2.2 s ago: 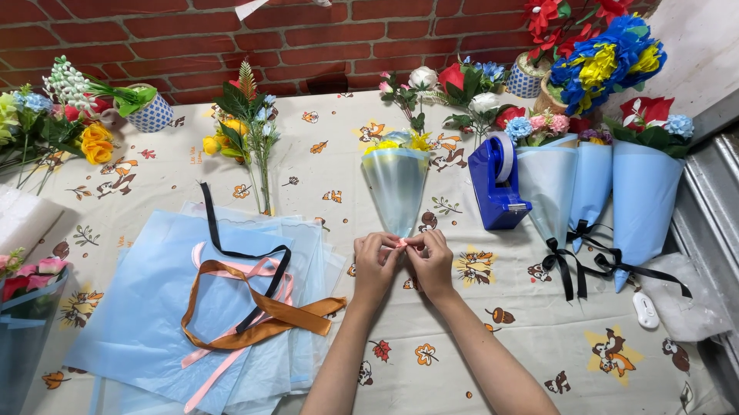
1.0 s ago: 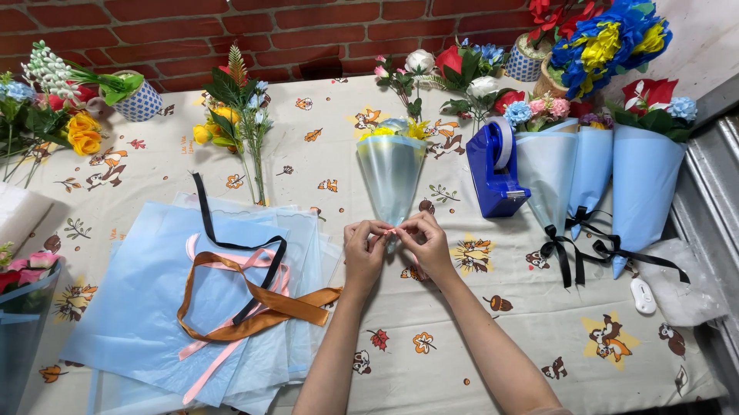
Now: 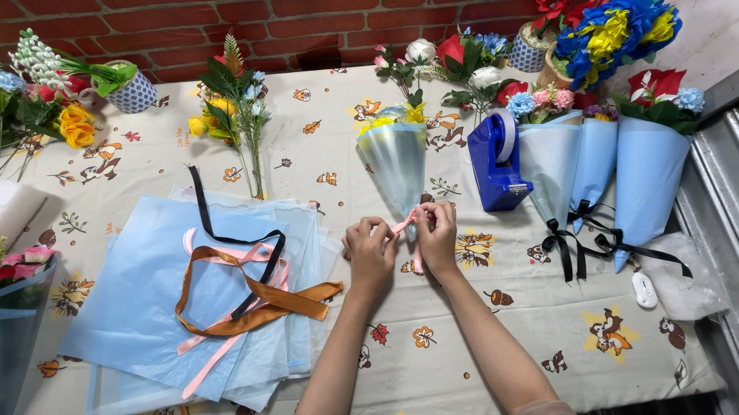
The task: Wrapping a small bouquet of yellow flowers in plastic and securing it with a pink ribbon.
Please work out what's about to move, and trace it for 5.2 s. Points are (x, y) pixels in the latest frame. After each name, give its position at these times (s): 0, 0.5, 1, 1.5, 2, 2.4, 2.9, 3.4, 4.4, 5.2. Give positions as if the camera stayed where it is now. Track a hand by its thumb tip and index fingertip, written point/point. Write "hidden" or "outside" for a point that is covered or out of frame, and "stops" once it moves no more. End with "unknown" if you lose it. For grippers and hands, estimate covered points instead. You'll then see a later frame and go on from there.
pink ribbon: (408, 221) (404, 222) (395, 229) (402, 225) (400, 228) (398, 231) (396, 231) (396, 227) stops
left hand: (397, 236)/(389, 243) (384, 235)/(379, 239) (382, 235)/(376, 236) (398, 235)/(388, 229) (395, 237)/(389, 230) (389, 233)/(387, 230) (389, 231)/(385, 235) (388, 222)/(385, 222) (399, 225)/(394, 226) (391, 218)/(391, 218)
right hand: (419, 208)/(418, 210) (417, 208)/(416, 210) (403, 235)/(401, 235) (424, 223)/(415, 217) (418, 216)/(418, 214) (394, 228)/(394, 225) (403, 217)/(398, 225) (413, 212)/(409, 207) (404, 211)/(405, 211) (408, 215)/(412, 214)

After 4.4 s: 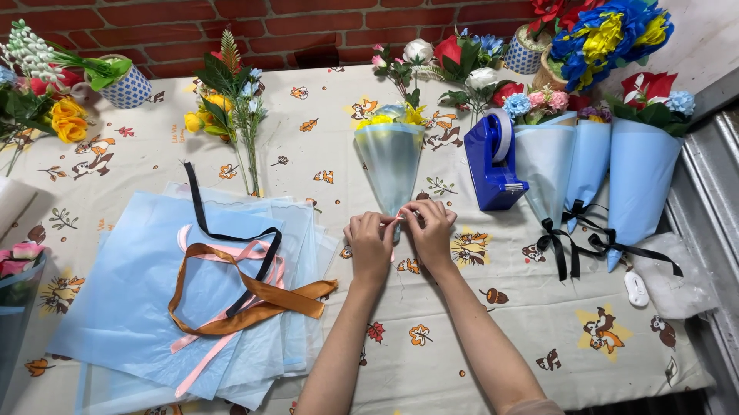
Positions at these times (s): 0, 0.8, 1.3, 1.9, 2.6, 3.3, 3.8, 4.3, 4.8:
right hand: (402, 209)/(402, 209) (405, 212)/(410, 212) (401, 218)/(402, 220) (395, 221)/(403, 220) (397, 221)/(400, 222) (394, 223)/(398, 223) stops

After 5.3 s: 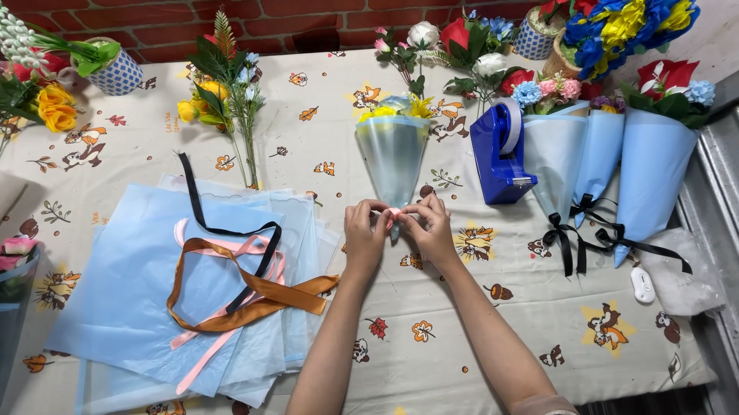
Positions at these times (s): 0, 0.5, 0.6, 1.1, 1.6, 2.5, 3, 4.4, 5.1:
left hand: (391, 211)/(387, 212) (385, 211)/(382, 211) (388, 216)/(384, 215) (402, 235)/(389, 219) (387, 232)/(386, 218) (387, 229)/(385, 217) (388, 220)/(375, 204) stops
right hand: (399, 216)/(401, 216) (421, 199)/(415, 205) (426, 197)/(418, 202) (433, 200)/(423, 208) (416, 212)/(414, 229) (392, 229)/(397, 230) (397, 227)/(390, 219) (401, 218)/(399, 214) (398, 213)/(397, 218)

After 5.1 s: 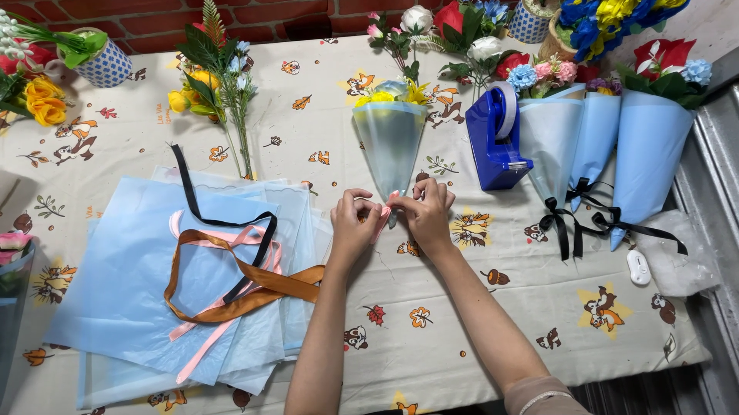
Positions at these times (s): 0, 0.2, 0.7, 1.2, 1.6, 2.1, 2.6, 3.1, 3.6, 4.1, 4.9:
left hand: (379, 206)/(368, 201) (378, 205)/(367, 200) (374, 199)/(368, 194) (365, 194)/(367, 189) (384, 208)/(367, 185) (373, 202)/(366, 187) (389, 205)/(378, 203) (387, 205)/(378, 207) (384, 205)/(375, 207) (370, 196)/(370, 192) (376, 205)/(370, 198)
right hand: (394, 200)/(393, 205) (394, 200)/(393, 205) (419, 186)/(413, 182) (378, 227)/(383, 224) (370, 238)/(384, 232) (378, 227)/(390, 236) (395, 200)/(397, 199) (390, 209)/(392, 210) (377, 233)/(390, 235) (381, 218)/(389, 218) (376, 228)/(380, 225)

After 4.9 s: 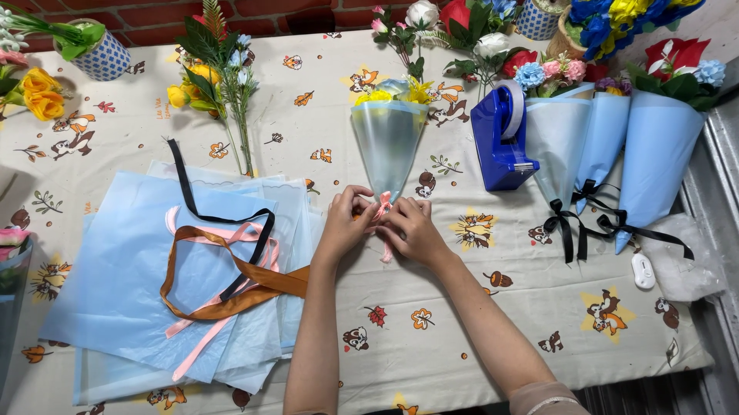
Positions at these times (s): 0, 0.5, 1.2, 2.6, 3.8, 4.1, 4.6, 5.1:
left hand: (379, 205)/(373, 198) (363, 195)/(361, 193) (375, 201)/(370, 198) (379, 202)/(375, 200) (385, 205)/(379, 203) (389, 210)/(387, 206) (394, 210)/(393, 209) (395, 213)/(390, 210)
right hand: (378, 228)/(382, 225) (387, 222)/(392, 222) (395, 204)/(390, 198) (406, 209)/(383, 212) (404, 202)/(396, 193) (395, 203)/(397, 200) (400, 200)/(404, 202) (400, 199)/(403, 199)

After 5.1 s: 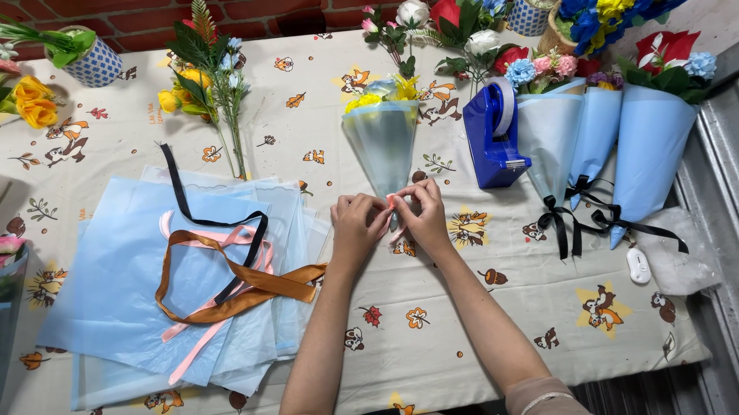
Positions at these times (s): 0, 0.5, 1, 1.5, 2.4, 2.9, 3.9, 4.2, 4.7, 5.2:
yellow flower bouquet in translucent wrap: (382, 136) (383, 135) (382, 136) (383, 136) (381, 139) (381, 143) (381, 142) (381, 123) (470, 59) (628, 101)
pink ribbon: (393, 203) (392, 207) (391, 207) (390, 206) (389, 214) (388, 214) (398, 211) (406, 210) (468, 180) (555, 203)
left hand: (390, 212)/(385, 209) (386, 213)/(380, 202) (386, 219)/(383, 205) (380, 212)/(381, 205) (358, 190)/(362, 196) stops
right hand: (395, 198)/(398, 198) (407, 192)/(406, 185) (421, 206)/(412, 181) (409, 206)/(387, 220) (429, 204)/(417, 195) (396, 235)/(404, 222) (390, 212)/(389, 218) (400, 213)/(396, 209) (472, 180)/(469, 172) (561, 208)/(565, 198)

